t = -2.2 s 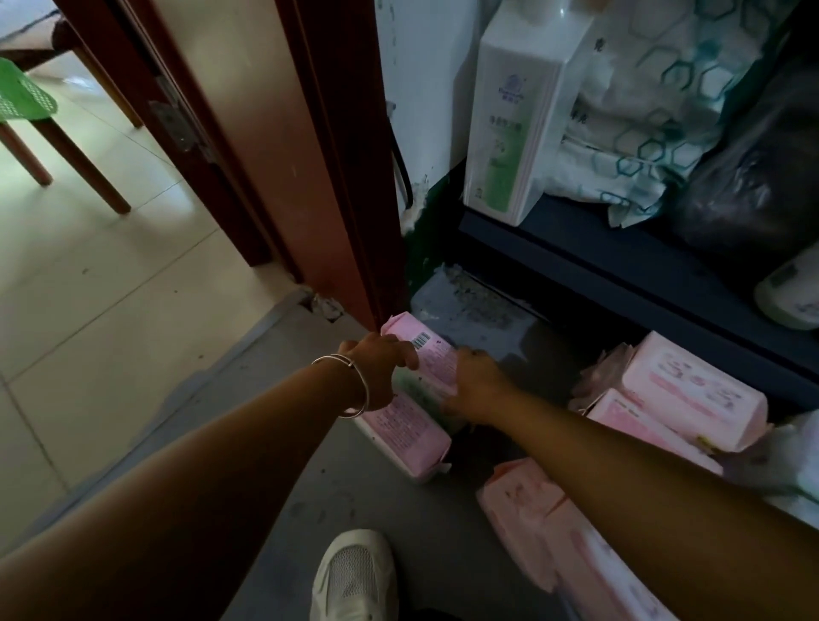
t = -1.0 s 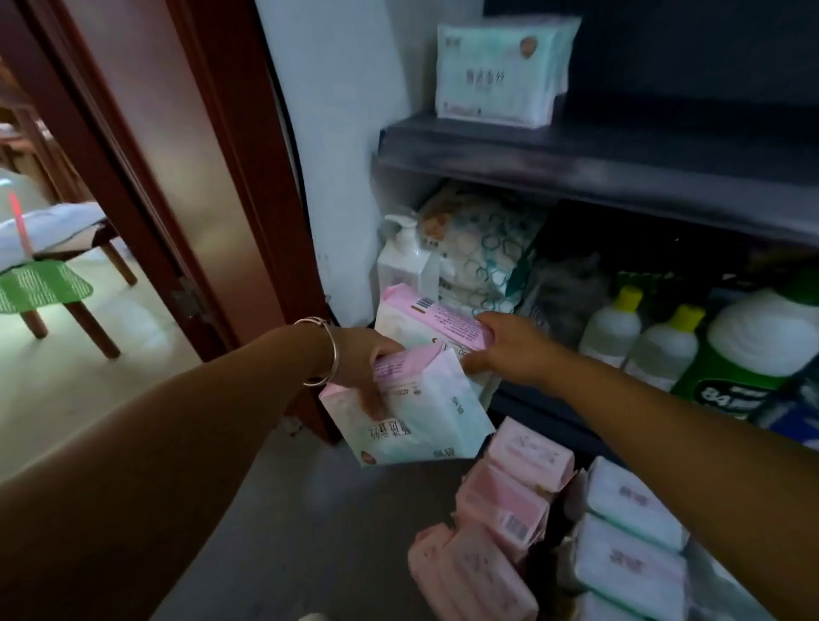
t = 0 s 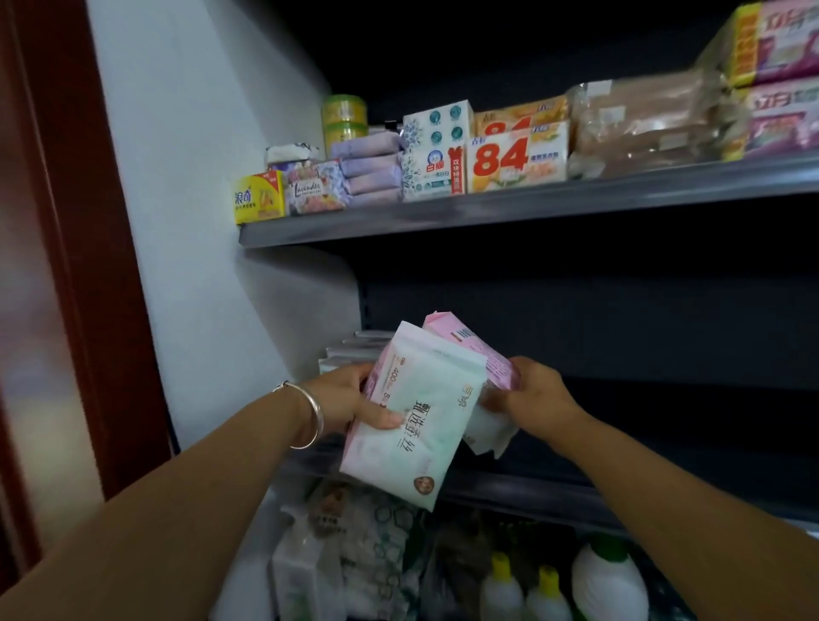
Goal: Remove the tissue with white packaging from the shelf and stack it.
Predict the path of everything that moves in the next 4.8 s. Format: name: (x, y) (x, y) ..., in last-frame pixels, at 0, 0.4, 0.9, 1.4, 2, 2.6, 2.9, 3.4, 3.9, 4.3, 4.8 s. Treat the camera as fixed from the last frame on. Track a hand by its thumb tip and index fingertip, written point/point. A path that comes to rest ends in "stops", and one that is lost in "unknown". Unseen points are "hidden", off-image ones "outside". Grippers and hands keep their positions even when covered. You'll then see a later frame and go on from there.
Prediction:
white-green tissue pack with pink edge: (417, 415) (408, 355) (392, 303) (380, 297) (396, 316) (397, 302) (389, 316) (387, 315) (381, 313) stops
white-green tissue pack with pink edge: (473, 365) (481, 360) (476, 332) (455, 331) (457, 323) (445, 336) (442, 340) (442, 342) (444, 336) (426, 330) (360, 367)
left hand: (401, 432)/(409, 398) (397, 359)/(400, 343) (392, 300)/(376, 295) (383, 289)/(353, 288) (387, 315)/(372, 302) (384, 310)/(373, 296) (361, 316)/(359, 282) (369, 322)/(380, 290) (385, 327)/(395, 302) (386, 336)/(389, 305) (328, 379)/(323, 361)
right hand: (481, 394)/(492, 378) (480, 369)/(496, 357) (477, 339)/(495, 326) (458, 335)/(473, 325) (455, 326)/(470, 320) (449, 334)/(464, 313) (445, 340)/(457, 319) (447, 343)/(456, 325) (451, 343)/(463, 325) (434, 341)/(444, 321) (362, 372)/(376, 344)

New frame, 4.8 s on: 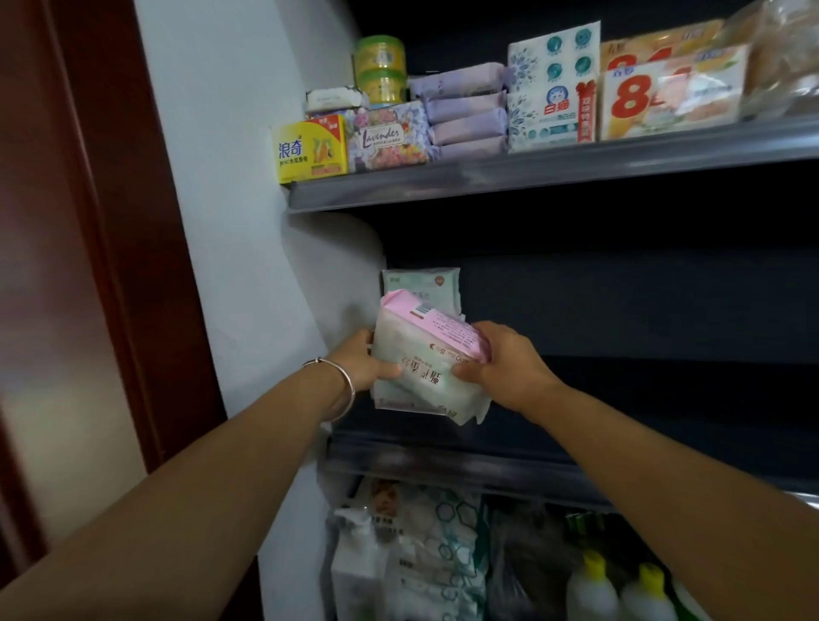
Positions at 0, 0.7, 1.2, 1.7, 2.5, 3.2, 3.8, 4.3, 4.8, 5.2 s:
white-green tissue pack with pink edge: (429, 356) (377, 393) stops
small pink tissue pack: hidden hidden outside outside outside outside outside outside (607, 488) (574, 428)
small pink tissue pack: hidden hidden outside outside outside outside outside (662, 458) (603, 379) (589, 343)
left hand: (401, 371)/(389, 349) (382, 425)/(377, 420) (509, 564)/(507, 560) outside outside outside outside outside/(643, 521) (559, 502)/(567, 426) (540, 436)/(544, 379)
right hand: (452, 363)/(459, 329) (424, 399)/(429, 353) (559, 586)/(544, 532) outside outside outside outside/(655, 619) (688, 477)/(686, 421) (625, 397)/(635, 361) (612, 359)/(624, 328)

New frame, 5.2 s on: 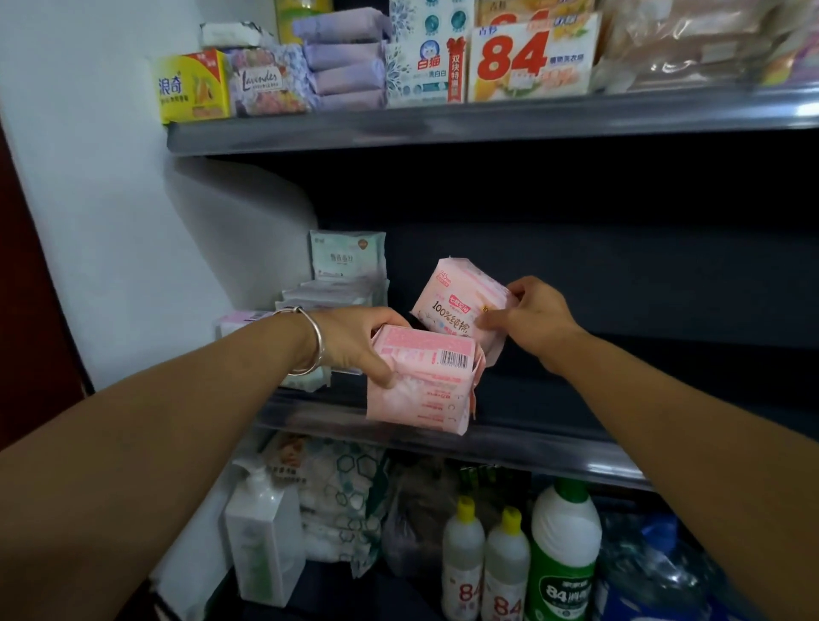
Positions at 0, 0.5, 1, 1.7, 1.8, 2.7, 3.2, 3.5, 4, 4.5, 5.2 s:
small pink tissue pack: (424, 379) (432, 343) (434, 325) (451, 351) (452, 352) (445, 343) (447, 319) (449, 311) (453, 309) (447, 296) (447, 296)
small pink tissue pack: (462, 305) (485, 297) (488, 285) (504, 296) (501, 298) (508, 295) (507, 306) (502, 304) (498, 305) (460, 312) (443, 323)
left hand: (395, 386)/(415, 336) (408, 349)/(425, 311) (412, 335)/(427, 293) (450, 313)/(429, 306) (450, 321)/(423, 314) (436, 351)/(435, 314) (433, 314)/(443, 292) (436, 303)/(446, 287) (435, 317)/(447, 282) (426, 323)/(419, 306) (417, 342)/(415, 335)
right hand: (479, 320)/(499, 293) (498, 305)/(522, 285) (498, 294)/(526, 274) (512, 304)/(540, 287) (511, 305)/(538, 288) (516, 301)/(543, 286) (514, 311)/(536, 297) (508, 307)/(528, 295) (505, 309)/(525, 300) (470, 319)/(478, 297) (462, 321)/(452, 295)

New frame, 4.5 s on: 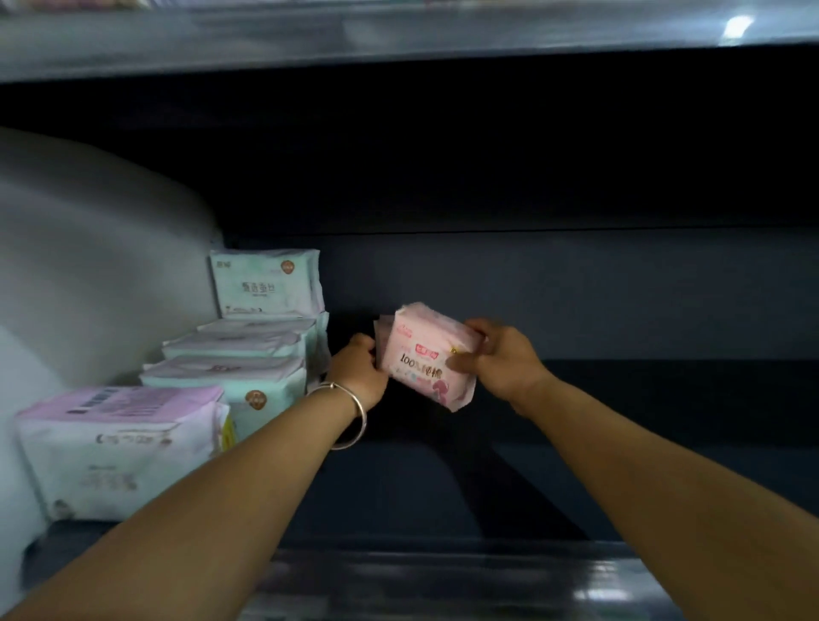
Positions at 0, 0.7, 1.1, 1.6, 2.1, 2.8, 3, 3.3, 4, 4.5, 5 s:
small pink tissue pack: (431, 355) (407, 368) (412, 353) stops
small pink tissue pack: hidden hidden hidden hidden hidden outside outside outside outside outside (420, 554)
small pink tissue pack: hidden hidden hidden outside outside outside outside outside outside outside (593, 480)
left hand: (383, 372)/(371, 348) (373, 399)/(368, 387) (385, 420)/(380, 398) outside outside outside outside outside outside outside (358, 602)/(395, 461)
right hand: (448, 365)/(453, 332) (432, 364)/(414, 329) (448, 413)/(435, 389) outside outside outside outside outside outside outside/(563, 616) (576, 421)/(562, 432)

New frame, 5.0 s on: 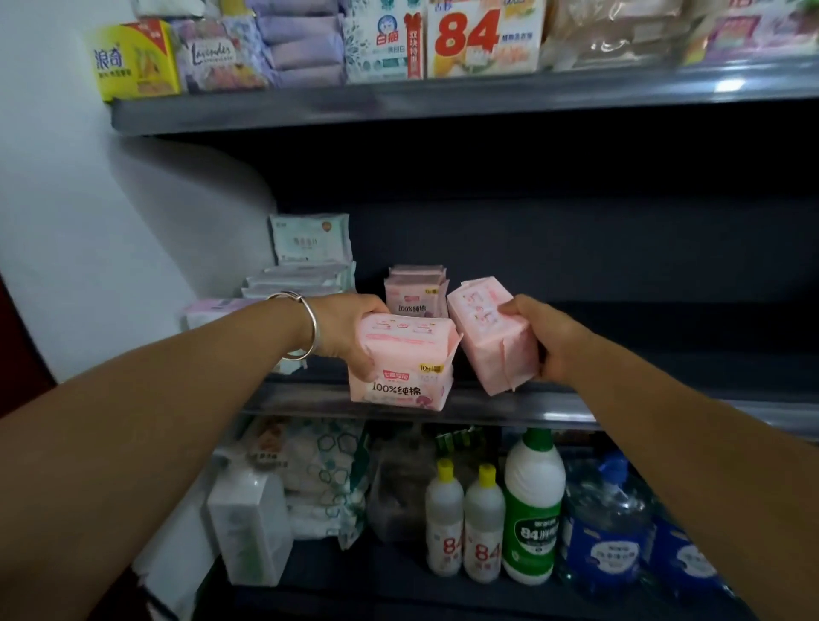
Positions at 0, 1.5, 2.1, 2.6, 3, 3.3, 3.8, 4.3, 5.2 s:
small pink tissue pack: (403, 361) (410, 292) stops
small pink tissue pack: (493, 333) (449, 291) (421, 298) (407, 324) (404, 329) stops
left hand: (374, 378)/(394, 327) (442, 255)/(436, 279) (417, 299)/(425, 261) (400, 340)/(409, 295) (384, 339)/(382, 293) (381, 341)/(375, 304) (384, 550)/(387, 517) outside outside
right hand: (494, 310)/(492, 321) (442, 306)/(473, 251) (434, 316)/(444, 250) (424, 350)/(432, 300) (408, 350)/(433, 294) (409, 347)/(441, 285) (417, 554)/(418, 509) outside outside

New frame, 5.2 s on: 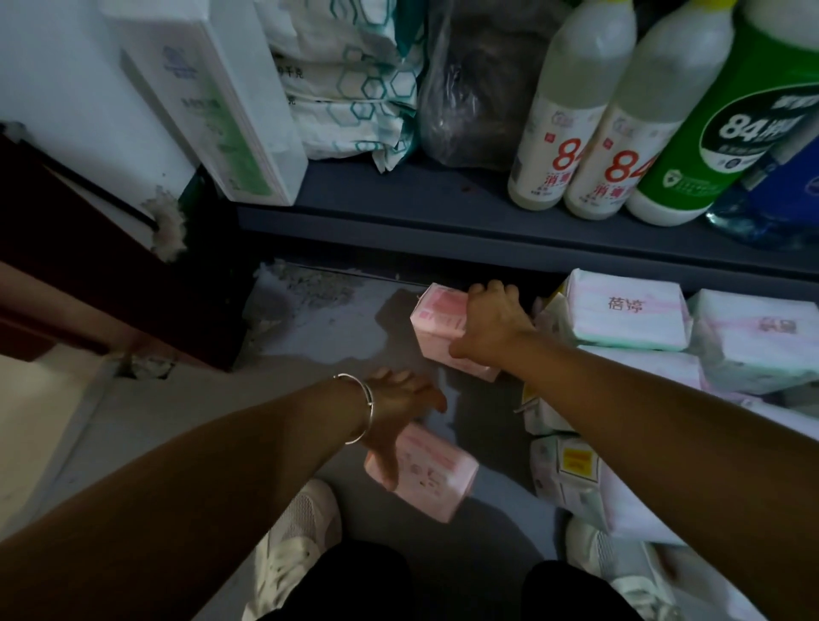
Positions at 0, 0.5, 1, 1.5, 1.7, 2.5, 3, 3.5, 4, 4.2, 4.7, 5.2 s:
small pink tissue pack: (424, 470) (430, 437) (519, 390) hidden hidden hidden hidden hidden hidden hidden hidden hidden
small pink tissue pack: (454, 330) (460, 330) (554, 221) hidden hidden hidden hidden hidden hidden hidden hidden hidden
left hand: (393, 482)/(445, 403) (388, 449)/(425, 391) (408, 345)/(469, 267) unknown
right hand: (447, 345)/(472, 292) (452, 335)/(472, 289) (546, 217)/(573, 195) unknown

